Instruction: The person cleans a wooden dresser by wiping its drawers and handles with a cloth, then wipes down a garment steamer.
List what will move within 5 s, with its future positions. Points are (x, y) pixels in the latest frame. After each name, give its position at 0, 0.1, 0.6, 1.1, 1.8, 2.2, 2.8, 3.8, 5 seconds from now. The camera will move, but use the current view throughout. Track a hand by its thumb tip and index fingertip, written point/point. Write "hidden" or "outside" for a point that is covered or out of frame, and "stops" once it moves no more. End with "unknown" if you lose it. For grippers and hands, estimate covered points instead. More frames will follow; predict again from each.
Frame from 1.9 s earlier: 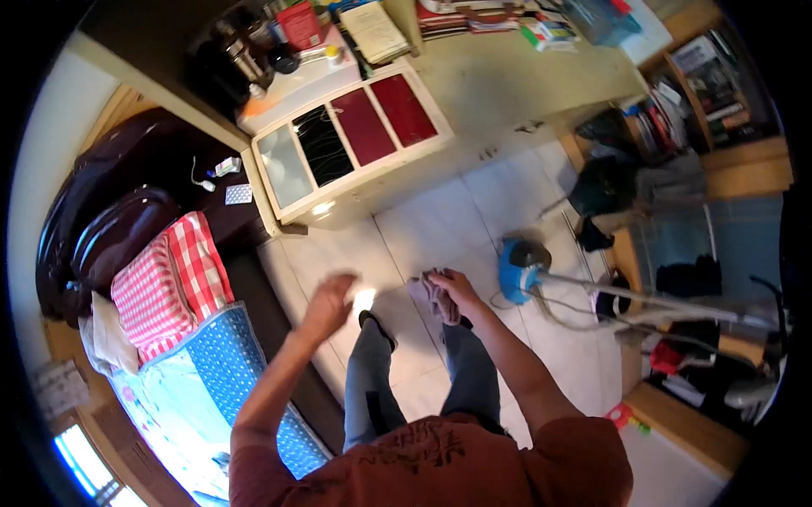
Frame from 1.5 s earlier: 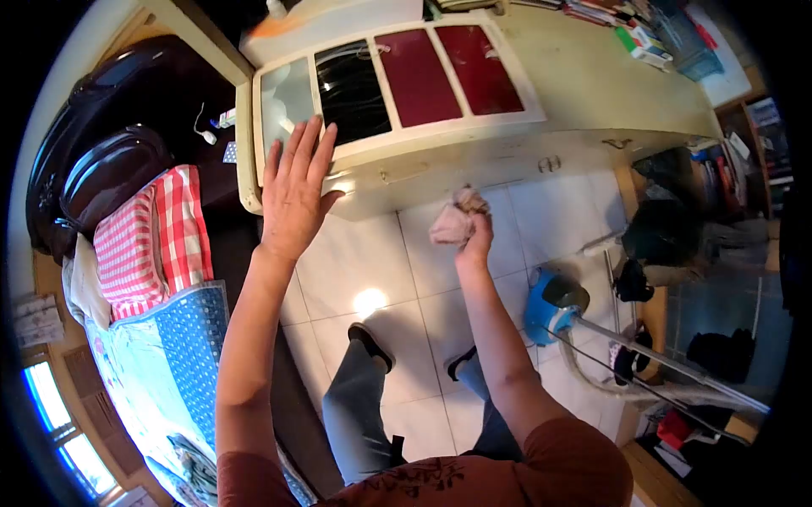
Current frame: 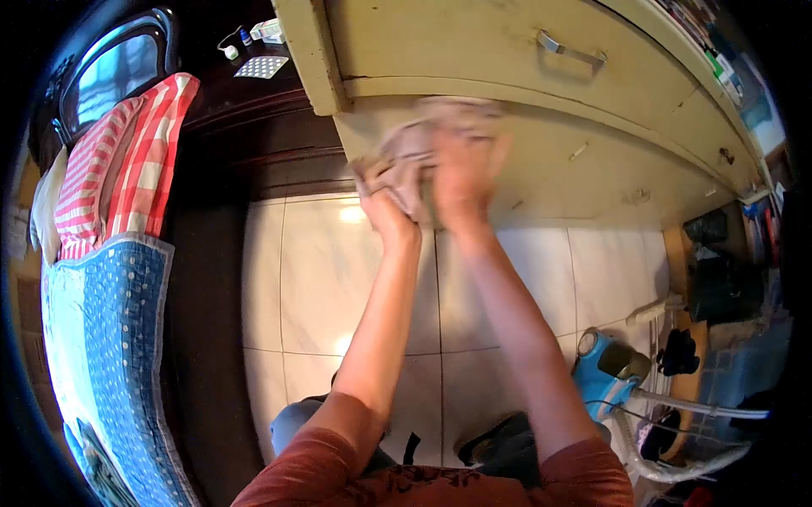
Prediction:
pinkish-gray cleaning cloth: (419, 150) (473, 148) (436, 159) (444, 112) (444, 133) (448, 135) (446, 131) (251, 5) (433, 138)
left hand: (374, 167)/(377, 155) (407, 152)/(409, 142) (418, 137)/(422, 120) (420, 111)/(405, 81) (401, 109)/(433, 80) (427, 109)/(444, 84) (475, 113)/(461, 81) (262, 43)/(217, 35) (415, 148)/(415, 132)
right hand: (435, 159)/(442, 131) (465, 151)/(493, 129) (431, 151)/(437, 114) (488, 45)/(492, 5) (487, 86)/(483, 70) (489, 93)/(490, 86) (492, 80)/(492, 68) outside (469, 130)/(465, 116)

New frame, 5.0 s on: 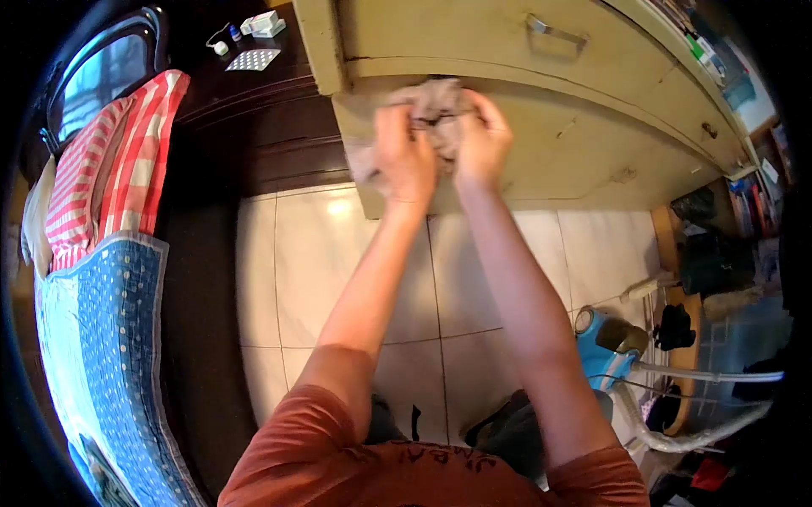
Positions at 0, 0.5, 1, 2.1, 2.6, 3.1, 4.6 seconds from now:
pinkish-gray cleaning cloth: (429, 117) (436, 105) (403, 200) (417, 205) (496, 155) (519, 109) (651, 116)
left hand: (412, 127)/(412, 111) (396, 132)/(405, 121) (332, 100)/(319, 78) (336, 103)/(325, 85) (397, 124)/(343, 108) (470, 128)/(490, 82) (468, 128)/(497, 85)
right hand: (463, 109)/(459, 96) (415, 146)/(428, 109) (414, 216)/(398, 213) (418, 221)/(407, 208) (456, 147)/(470, 137) (472, 108)/(498, 93) (626, 94)/(607, 102)

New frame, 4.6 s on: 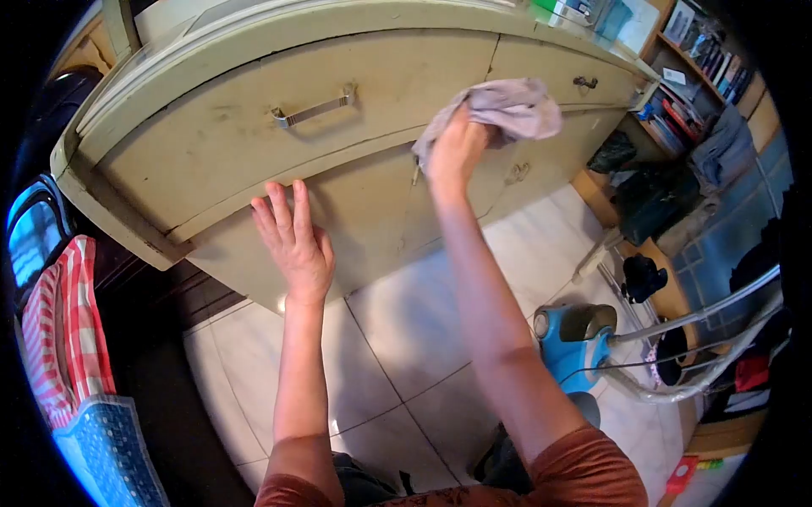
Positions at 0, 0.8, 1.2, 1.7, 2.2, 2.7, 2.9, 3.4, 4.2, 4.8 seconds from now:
pinkish-gray cleaning cloth: (497, 112) (367, 95) (450, 65) (449, 59) (545, 66) (417, 29) (480, 27) (85, 130) (266, 60) (123, 180)
left hand: (304, 230)/(299, 185) (305, 231)/(299, 187) (308, 235)/(301, 187) (312, 236)/(298, 187) (306, 182)/(304, 111) (324, 177)/(327, 110) (331, 167)/(329, 99) (355, 166)/(338, 108) (326, 193)/(334, 167) (325, 160)/(329, 106)
right hand: (455, 106)/(444, 123) (346, 123)/(363, 62) (406, 92)/(414, 58) (379, 101)/(394, 50) (511, 54)/(540, 34) (391, 69)/(387, 38) (448, 31)/outside (66, 189)/(41, 149) (276, 88)/(248, 34) (127, 209)/(109, 126)

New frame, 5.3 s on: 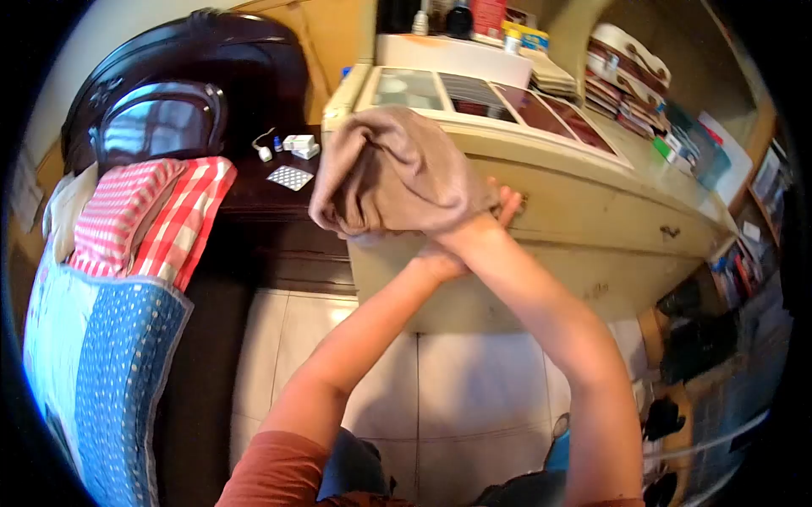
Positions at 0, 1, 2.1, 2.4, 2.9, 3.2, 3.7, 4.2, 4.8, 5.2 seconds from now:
pinkish-gray cleaning cloth: (393, 174) (632, 205) (672, 218) (603, 224) (629, 233) (630, 242) (636, 246) (638, 248) (670, 221) (569, 231)
left hand: (485, 226)/(504, 194) (575, 165)/(618, 138) (566, 181)/(614, 161) (564, 189)/(612, 166) (563, 185)/(614, 168) (563, 194)/(611, 173) (562, 193)/(611, 174) (566, 193)/(610, 173) (570, 198)/(617, 163) (586, 204)/(627, 164)
right hand: (378, 202)/(367, 145) (624, 175)/(630, 168) (670, 190)/(654, 186) (592, 197)/(628, 193) (607, 213)/(624, 205) (607, 222)/(617, 217) (642, 224)/(637, 226) (625, 229)/(627, 232) (662, 186)/(661, 186) (532, 199)/(565, 173)

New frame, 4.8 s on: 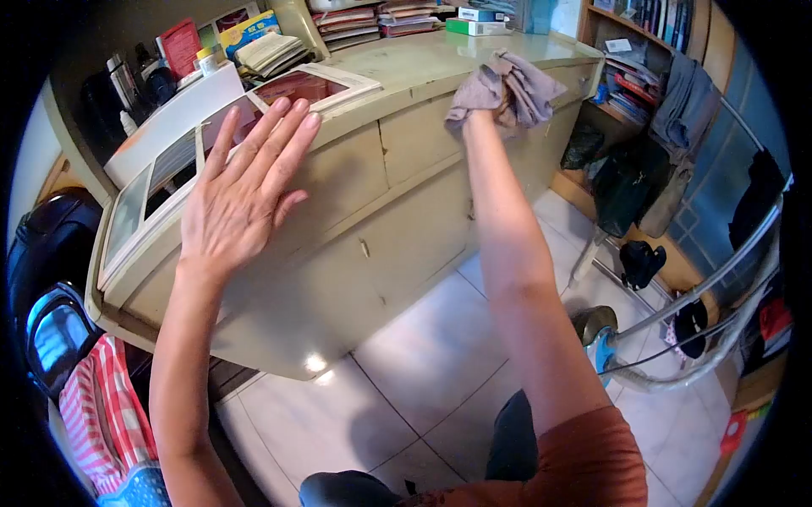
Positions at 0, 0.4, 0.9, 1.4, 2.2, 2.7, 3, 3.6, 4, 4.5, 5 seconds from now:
pinkish-gray cleaning cloth: (505, 93) (334, 220) (385, 335) (375, 319) (328, 223) (314, 226) (334, 212) (184, 309) (191, 287) (196, 306) (399, 208)
left hand: (295, 197)/(311, 113) (295, 201)/(295, 115) (350, 327)/(362, 313) (342, 347)/(334, 314) (240, 350)/(201, 312) unknown
right hand: (471, 64)/(472, 65) (267, 226)/(282, 168) (374, 334)/(381, 319) (388, 307)/(382, 287) (335, 221)/(331, 194) (324, 209)/(319, 190) (335, 201)/(329, 180) (204, 316)/(184, 310) (192, 272)/(182, 263) (218, 314)/(200, 309) (398, 204)/(425, 186)

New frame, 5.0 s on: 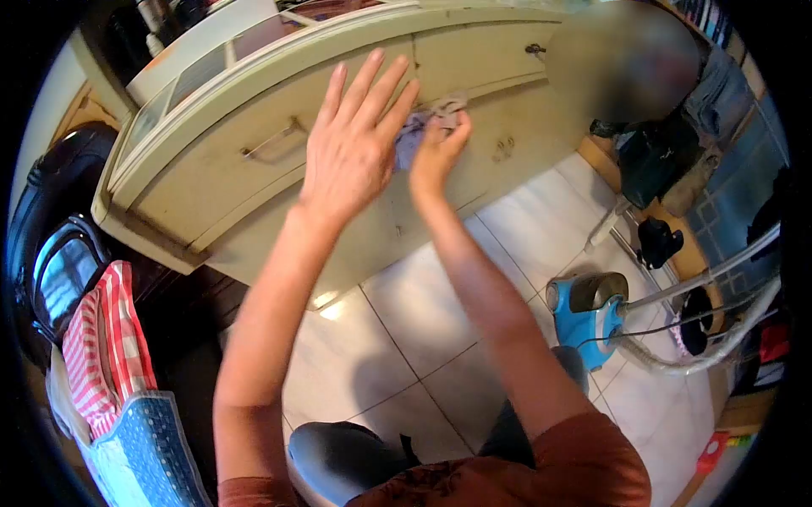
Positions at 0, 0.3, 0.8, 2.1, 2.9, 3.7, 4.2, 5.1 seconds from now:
pinkish-gray cleaning cloth: (426, 127) (430, 148) (491, 117) (548, 67) (544, 68) (556, 82) (545, 70) (540, 74)
left hand: (378, 132)/(419, 85) (411, 83)/(448, 41) (422, 87)/(440, 42) (451, 57)/(461, 30) (506, 28)/(534, 12) (506, 22)/(529, 11) (506, 21)/(534, 9) (505, 22)/(526, 11)
right hand: (426, 121)/(454, 108) (405, 161)/(437, 145) (467, 124)/(490, 118) (534, 71)/(547, 66) (535, 74)/(539, 68) (538, 77)/(540, 77) (540, 73)/(541, 63) (548, 58)/(552, 62)

